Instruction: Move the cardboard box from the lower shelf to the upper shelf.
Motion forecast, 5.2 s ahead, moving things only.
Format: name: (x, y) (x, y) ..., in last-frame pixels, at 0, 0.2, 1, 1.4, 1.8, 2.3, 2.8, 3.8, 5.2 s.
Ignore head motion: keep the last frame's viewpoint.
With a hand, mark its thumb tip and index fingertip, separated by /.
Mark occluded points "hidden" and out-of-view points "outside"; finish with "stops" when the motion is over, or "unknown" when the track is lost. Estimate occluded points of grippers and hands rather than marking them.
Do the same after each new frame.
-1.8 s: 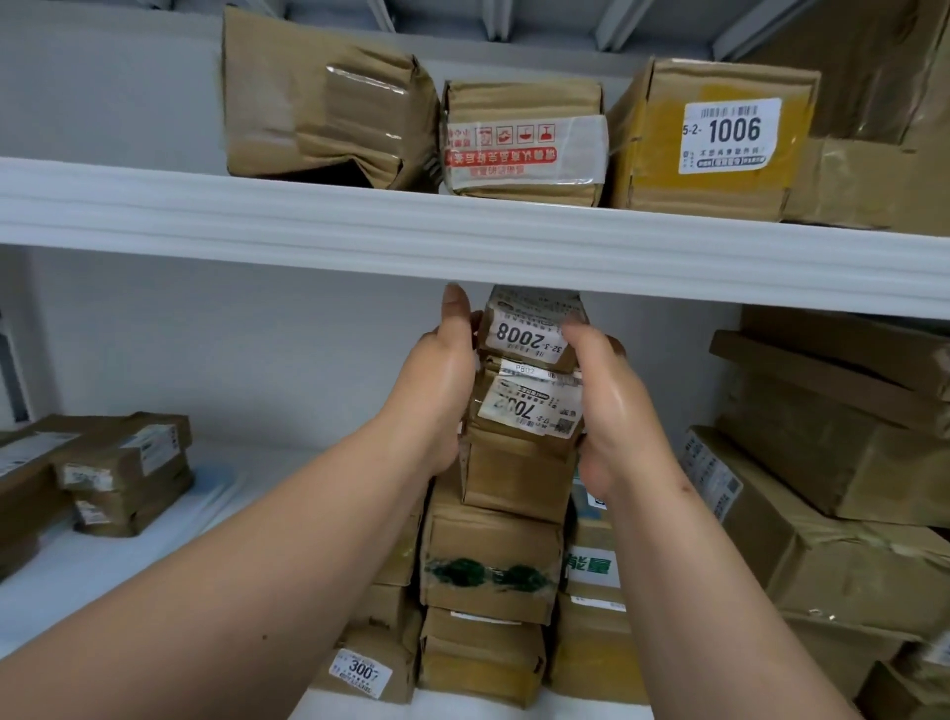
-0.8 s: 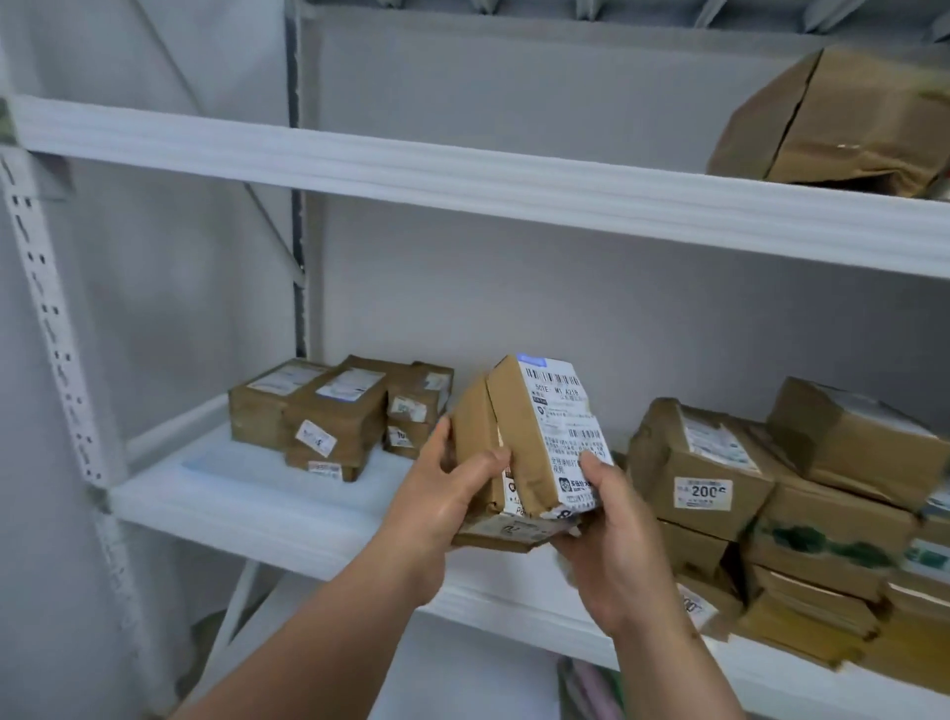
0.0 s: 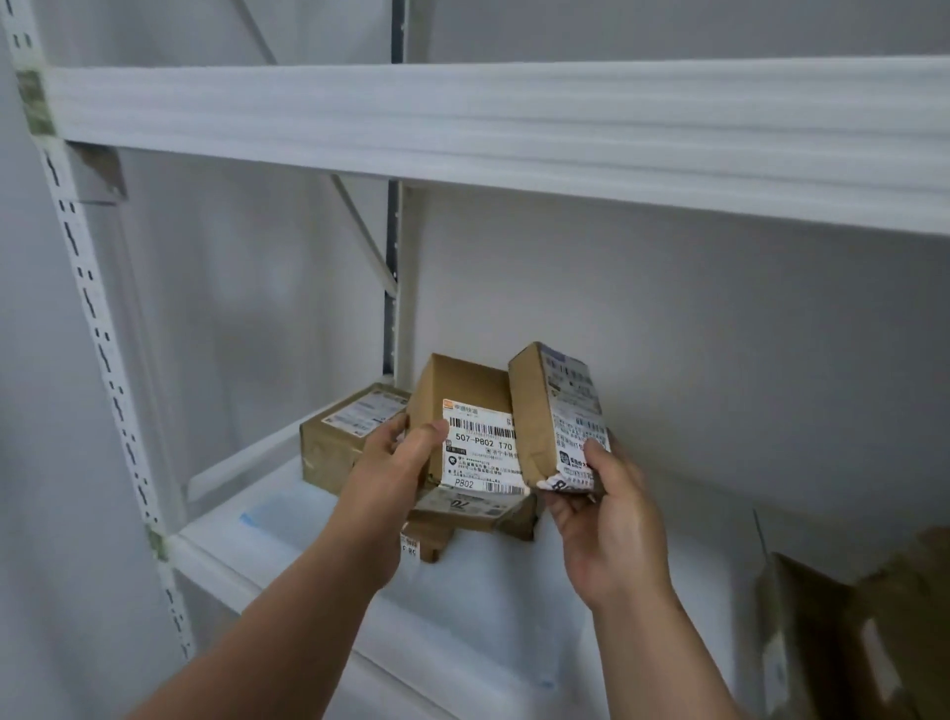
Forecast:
small narrow box labeled 2008: (558, 416) (564, 395) (542, 414) (542, 422) (528, 419) (528, 420) (535, 422) stops
small brown box labeled 700: (468, 438) (441, 399) (453, 385) (453, 381) (459, 381) (469, 396) (489, 388) stops
worn cardboard box labeled 2006: (908, 631) (908, 631) (908, 631) (908, 631) (908, 631) (908, 631) (908, 631) outside outside
left hand: (446, 426)/(433, 420) (408, 386)/(423, 398) (430, 353)/(443, 373) (433, 350)/(446, 370) (437, 350)/(452, 371) (445, 371)/(453, 386) (463, 340)/(464, 323) outside outside/(862, 520)
right hand: (580, 446)/(575, 425) (574, 417)/(573, 398) (533, 391)/(547, 412) (541, 405)/(566, 405) (524, 364)/(542, 362) (526, 384)/(533, 381) (556, 419)/(548, 412) outside outside

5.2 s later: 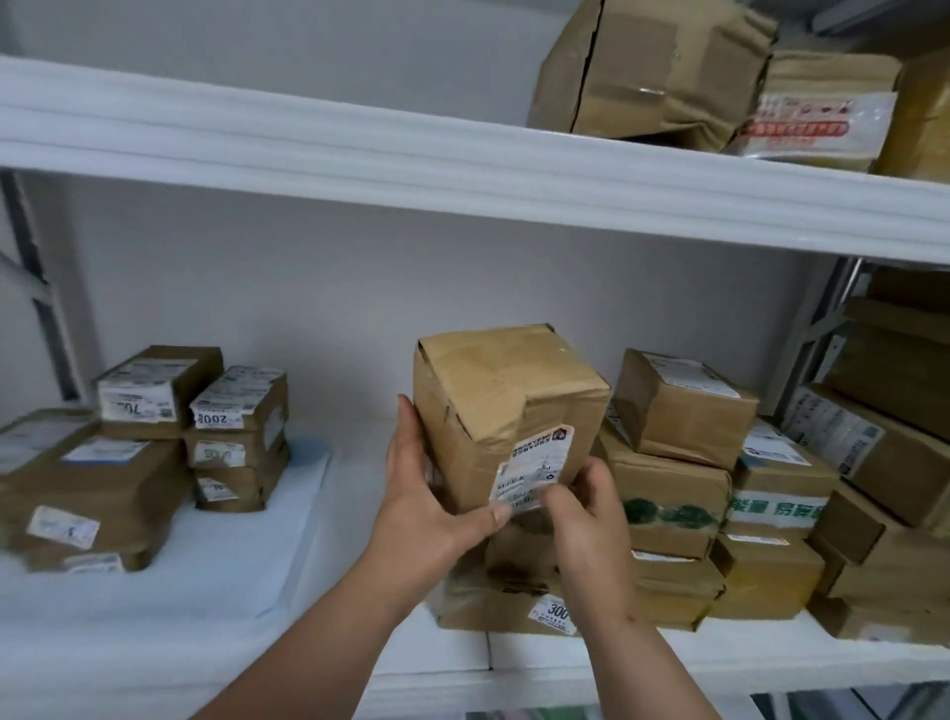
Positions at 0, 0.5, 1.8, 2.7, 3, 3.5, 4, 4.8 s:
worn cardboard box labeled 2006: (508, 419) (438, 423) (511, 32) (510, 65) stops
brown box with yellow-cornered white label: (683, 407) (683, 407) (683, 407) (683, 407) (683, 407) (702, 382) (615, 386) (566, 394)
cardboard box with smudged dark green tape: (665, 497) (665, 497) (665, 497) (665, 497) (665, 497) (665, 497) (665, 497) (662, 449)
left hand: (522, 514)/(409, 391) (449, 501)/(394, 415) (426, 36)/(408, 59) (592, 432)/(572, 388) (656, 422)/(620, 397) (669, 409)/(656, 383) (596, 398)/(568, 401) (529, 417)/(537, 422)
right hand: (537, 484)/(543, 463) (518, 497)/(528, 459) (549, 98)/(566, 45) (777, 416)/(799, 407) (778, 387)/(778, 400) (755, 390)/(723, 396) (725, 412)/(718, 395) (727, 431)/(724, 419)

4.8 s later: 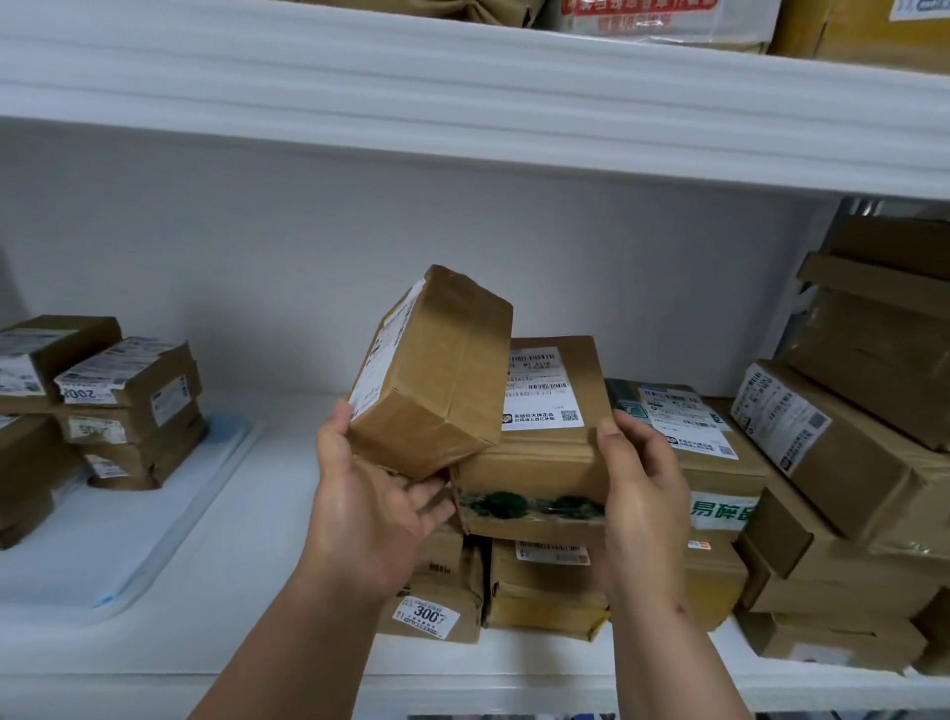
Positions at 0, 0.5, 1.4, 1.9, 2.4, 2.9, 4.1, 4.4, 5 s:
brown box with yellow-cornered white label: (430, 371) (352, 402) hidden hidden hidden hidden hidden hidden hidden
cardboard box with smudged dark green tape: (537, 438) (508, 436) outside hidden outside outside outside stops
left hand: (354, 399)/(404, 403) (233, 452)/(321, 412) unknown
right hand: (608, 419)/(613, 403) (565, 462)/(548, 431) outside/(42, 554) unknown

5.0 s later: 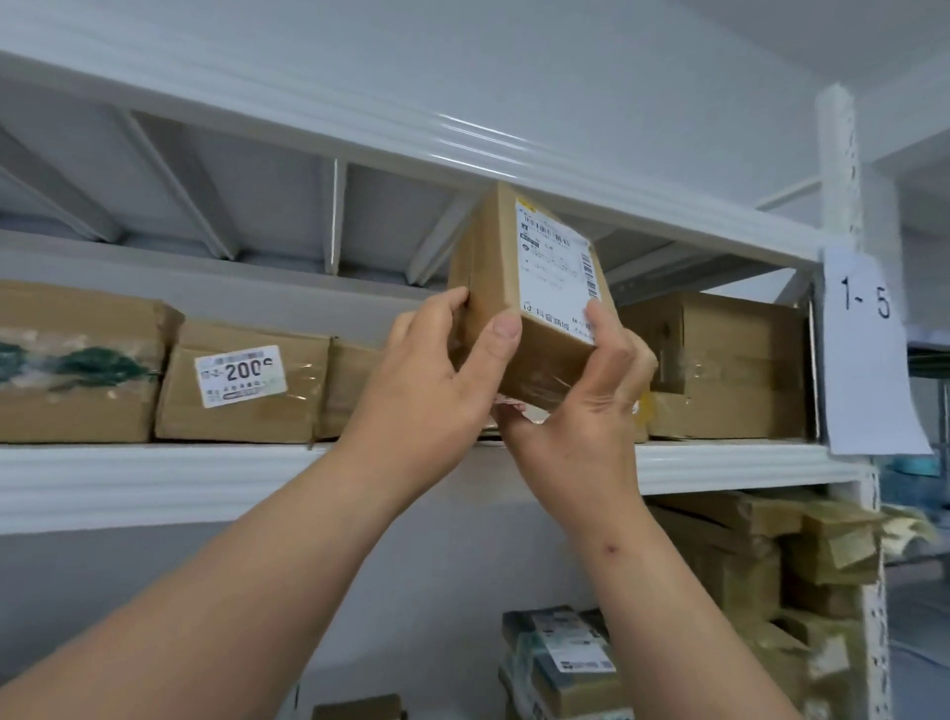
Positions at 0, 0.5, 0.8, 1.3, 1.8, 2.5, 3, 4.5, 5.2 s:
brown box with yellow-cornered white label: (530, 297) (652, 307) (689, 308) (674, 325) (679, 339) (660, 359) stops
box with green Chinese lettering on white tape: (564, 664) (564, 664) (564, 664) (564, 664) (564, 664) (564, 664) (564, 664) (569, 694) (566, 705)
left hand: (507, 309)/(474, 277) (638, 316)/(615, 285) (653, 329)/(658, 289) (635, 350)/(625, 305) (613, 351)/(618, 344) (647, 345)/(613, 336) (645, 359)/(616, 325) (539, 675)/(543, 699) outside/(496, 717)
right hand: (502, 405)/(585, 309) (640, 380)/(705, 304) (665, 376)/(735, 303) (674, 373)/(712, 297) (693, 381)/(697, 303) (677, 384)/(665, 313) (705, 389)/(696, 359) (622, 684)/(626, 657) outside/(647, 691)

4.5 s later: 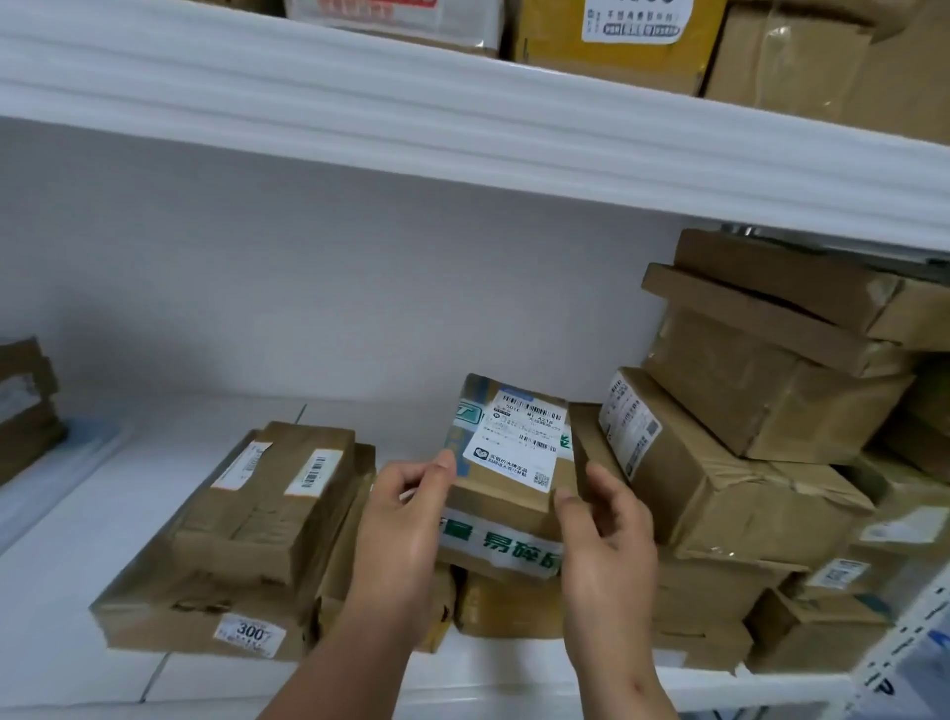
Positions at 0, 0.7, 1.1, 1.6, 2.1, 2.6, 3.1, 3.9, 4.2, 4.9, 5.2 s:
box with green Chinese lettering on white tape: (508, 475) (428, 492) (544, 682) hidden outside outside outside outside stops
left hand: (447, 449)/(452, 472) (298, 486)/(313, 478) outside unknown
right hand: (561, 483)/(579, 457) outside/(524, 508) unknown

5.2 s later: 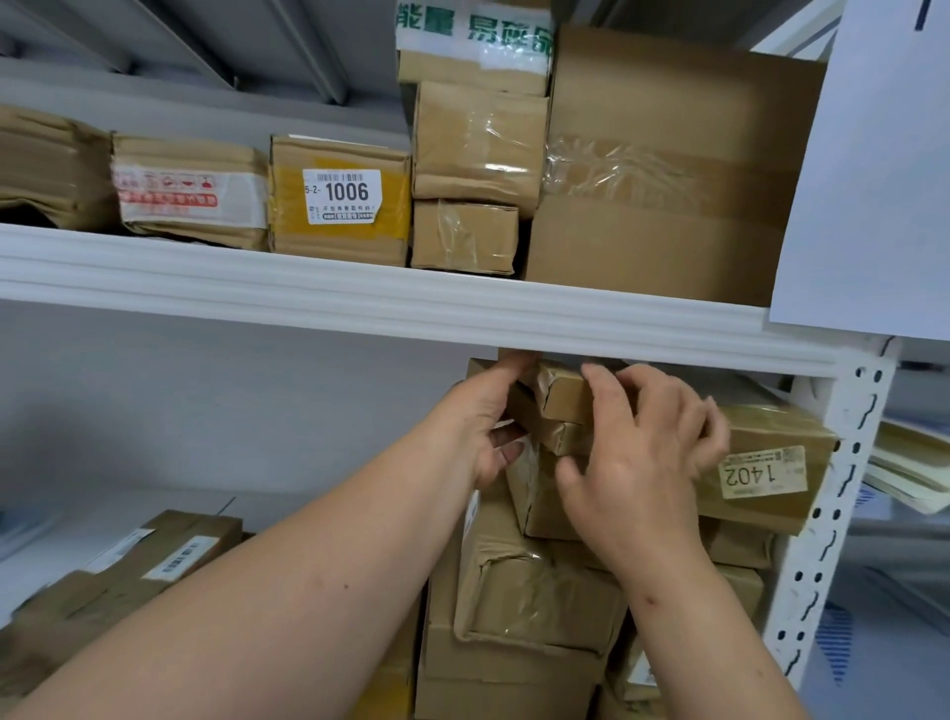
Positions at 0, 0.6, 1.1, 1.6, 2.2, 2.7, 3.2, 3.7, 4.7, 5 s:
pair of stacked flat cardboard boxes: (552, 404) (356, 445) outside outside outside outside (320, 77) (319, 82) (311, 81) (311, 81)
brown oblong box with grey-white top label: (540, 490) (540, 490) (540, 490) (540, 490) (540, 490) (540, 490) (540, 490) (540, 490) (568, 458) (561, 455)
left hand: (550, 346)/(536, 377) (340, 417)/(365, 436) outside outside outside outside outside/(279, 82) (293, 60)/(281, 80) (519, 450)/(500, 430) (534, 432)/(522, 424)
right hand: (567, 466)/(589, 367) (361, 511)/(396, 425) outside/(19, 505) unknown

